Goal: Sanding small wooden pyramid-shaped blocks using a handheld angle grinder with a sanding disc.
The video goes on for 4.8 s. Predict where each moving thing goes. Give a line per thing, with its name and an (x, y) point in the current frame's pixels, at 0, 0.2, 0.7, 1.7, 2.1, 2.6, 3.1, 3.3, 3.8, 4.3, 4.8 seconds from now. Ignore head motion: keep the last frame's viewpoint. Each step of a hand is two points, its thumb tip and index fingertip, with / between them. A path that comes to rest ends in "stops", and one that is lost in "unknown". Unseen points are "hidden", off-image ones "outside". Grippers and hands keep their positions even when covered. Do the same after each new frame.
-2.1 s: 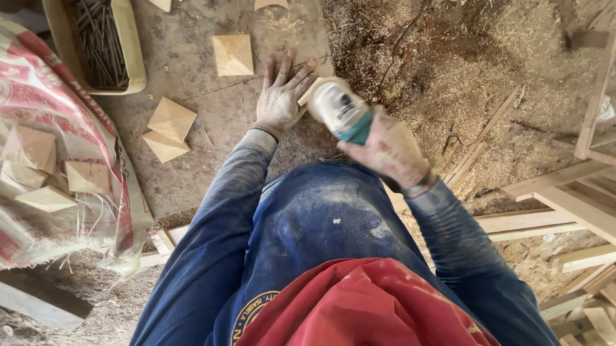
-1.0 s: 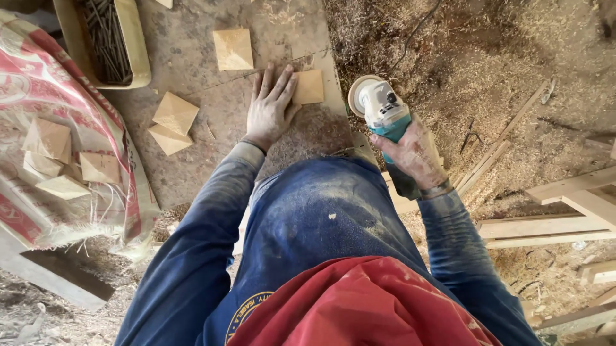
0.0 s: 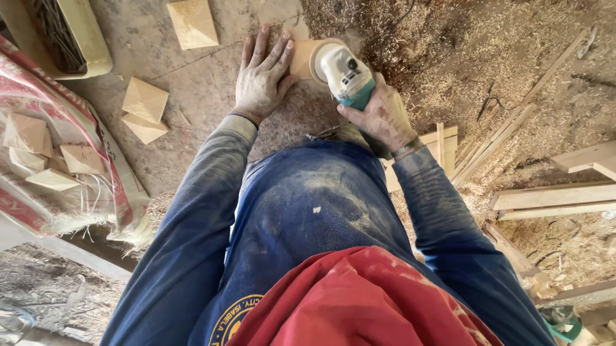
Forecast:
teal and white angle grinder: (350, 80) (356, 87) (349, 81) (350, 73) (354, 73) (355, 84) (351, 85) (362, 89) (349, 76) (349, 82) (344, 84)
right hand: (342, 112)/(364, 85) (345, 114)/(367, 87) (341, 110)/(365, 82) (343, 103)/(363, 71) (346, 101)/(368, 68) (348, 113)/(368, 82) (343, 113)/(364, 85) (353, 116)/(374, 88) (343, 105)/(365, 77) (343, 112)/(365, 84) (336, 113)/(359, 82)

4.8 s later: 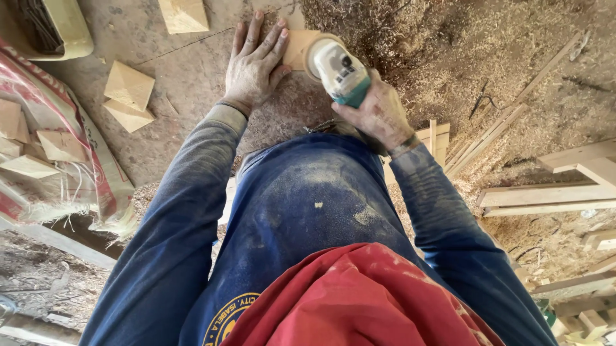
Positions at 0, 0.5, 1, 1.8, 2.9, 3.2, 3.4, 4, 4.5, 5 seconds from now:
teal and white angle grinder: (345, 77) (344, 69) (371, 85) (346, 80) (353, 83) (353, 78) (349, 77) (351, 82) (346, 87) (358, 88)
pinkish wooden pyramid block: (299, 50) (299, 50) (297, 46) (300, 65) (302, 61) (303, 60) (303, 60) (304, 56) stops
left hand: (292, 68)/(285, 29) (291, 66)/(285, 27) (279, 59)/(278, 23) (294, 87)/(291, 35) (292, 82)/(290, 30) (294, 83)/(291, 29) (295, 83)/(292, 29) (295, 79)/(292, 25) stops
right hand: (336, 107)/(359, 76) (335, 100)/(357, 69) (356, 116)/(382, 84) (337, 109)/(358, 79) (339, 109)/(364, 81) (341, 107)/(365, 78) (340, 107)/(363, 77) (343, 113)/(365, 84) (338, 115)/(360, 85) (344, 117)/(370, 86)

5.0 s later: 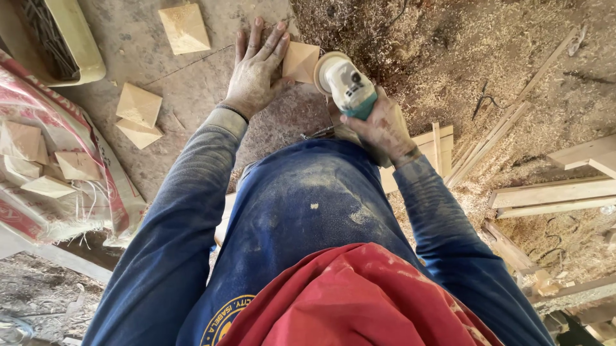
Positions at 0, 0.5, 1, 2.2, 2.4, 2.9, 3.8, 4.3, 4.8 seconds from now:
teal and white angle grinder: (353, 91) (360, 103) (381, 98) (348, 78) (353, 81) (350, 90) (357, 81) (351, 99) (351, 84)
left hand: (292, 84)/(286, 32) (292, 82)/(288, 32) (306, 89)/(289, 50) (293, 90)/(292, 44) (293, 90)/(290, 44) (293, 89)/(290, 43) stops
right hand: (341, 119)/(365, 88) (349, 128)/(372, 100) (365, 121)/(385, 96) (339, 108)/(361, 82) (342, 111)/(364, 83) (343, 114)/(363, 88) (348, 110)/(370, 83) (342, 127)/(363, 101) (342, 114)/(363, 88)

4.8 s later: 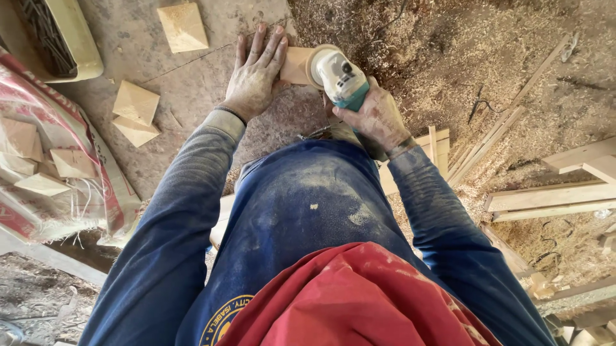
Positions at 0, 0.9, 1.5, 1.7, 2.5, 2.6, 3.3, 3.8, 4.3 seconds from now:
teal and white angle grinder: (345, 82) (347, 80) (354, 99) (348, 90) (344, 73) (353, 66) (363, 87) (345, 91) (354, 83)
left hand: (287, 85)/(285, 37) (288, 85)/(285, 37) (287, 87)/(284, 38) (287, 85)/(285, 38) (286, 86)/(285, 38) (286, 86)/(285, 38) (293, 94)/(291, 42) (297, 94)/(289, 43) (298, 94)/(288, 43)
right hand: (336, 112)/(358, 86) (337, 110)/(360, 83) (344, 125)/(366, 96) (340, 120)/(364, 92) (341, 102)/(362, 74) (346, 96)/(366, 69) (351, 114)/(373, 86) (338, 118)/(359, 88) (342, 113)/(364, 86)

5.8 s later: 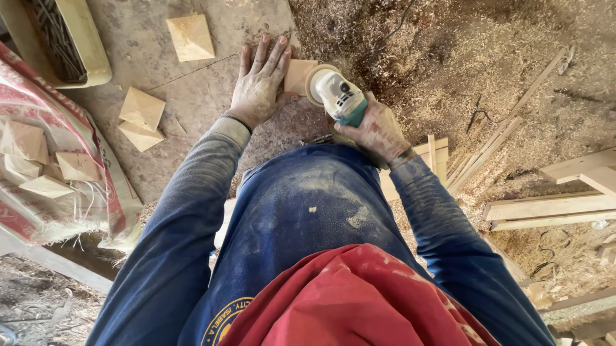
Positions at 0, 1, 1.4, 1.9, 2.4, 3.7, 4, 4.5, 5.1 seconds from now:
teal and white angle grinder: (343, 100) (349, 101) (338, 94) (346, 85) (347, 93) (357, 81) (337, 77) (332, 72) (324, 75)
pinkish wooden pyramid block: (300, 77) (297, 80) (294, 80) (296, 82) (296, 81) (289, 73) (286, 73) stops
left hand: (295, 99)/(288, 48) (294, 100)/(283, 48) (292, 100)/(285, 49) (292, 103)/(283, 51) (292, 103)/(282, 51) (283, 95)/(267, 48) stops
right hand: (337, 130)/(356, 101) (344, 129)/(363, 103) (339, 122)/(357, 94) (341, 114)/(359, 84) (346, 120)/(362, 91) (350, 111)/(365, 80) (334, 107)/(348, 76) (331, 100)/(347, 70) (325, 105)/(339, 71)

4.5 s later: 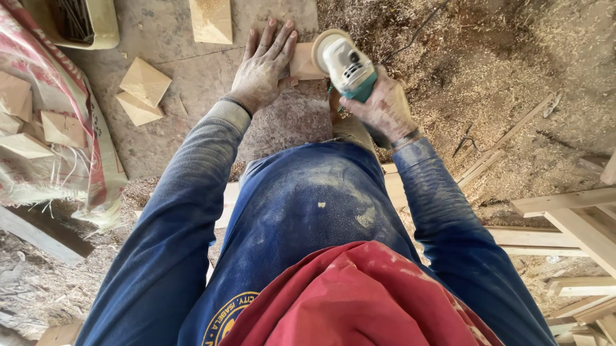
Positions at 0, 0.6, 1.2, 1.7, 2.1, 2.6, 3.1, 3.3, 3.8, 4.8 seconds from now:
teal and white angle grinder: (352, 72) (344, 73) (393, 100) (396, 105) (378, 100) (350, 96) (347, 98) (365, 103) (403, 110) (387, 110)
pinkish wooden pyramid block: (306, 61) (302, 60) (300, 56) (302, 68) (305, 86) (307, 91) (307, 93) (309, 93) outside hidden
pale wooden pyramid block: (212, 20) (212, 20) (212, 20) (212, 20) (212, 20) (212, 20) (212, 20) (212, 20) (212, 20) (298, 85)
left hand: (296, 84)/(293, 31) (295, 83)/(294, 29) (282, 102)/(271, 79) (304, 96)/(294, 45) (301, 111)/(281, 55) (305, 116)/(298, 66) (305, 117)/(297, 69) (304, 114)/(295, 71) (235, 18)/outside (299, 95)/(301, 66)
right hand: (344, 100)/(366, 74) (337, 103)/(358, 73) (376, 123)/(392, 106) (377, 126)/(395, 108) (362, 126)/(380, 101) (342, 126)/(359, 97) (340, 127)/(360, 99) (355, 130)/(367, 105) (388, 130)/(400, 115) (372, 134)/(391, 106)

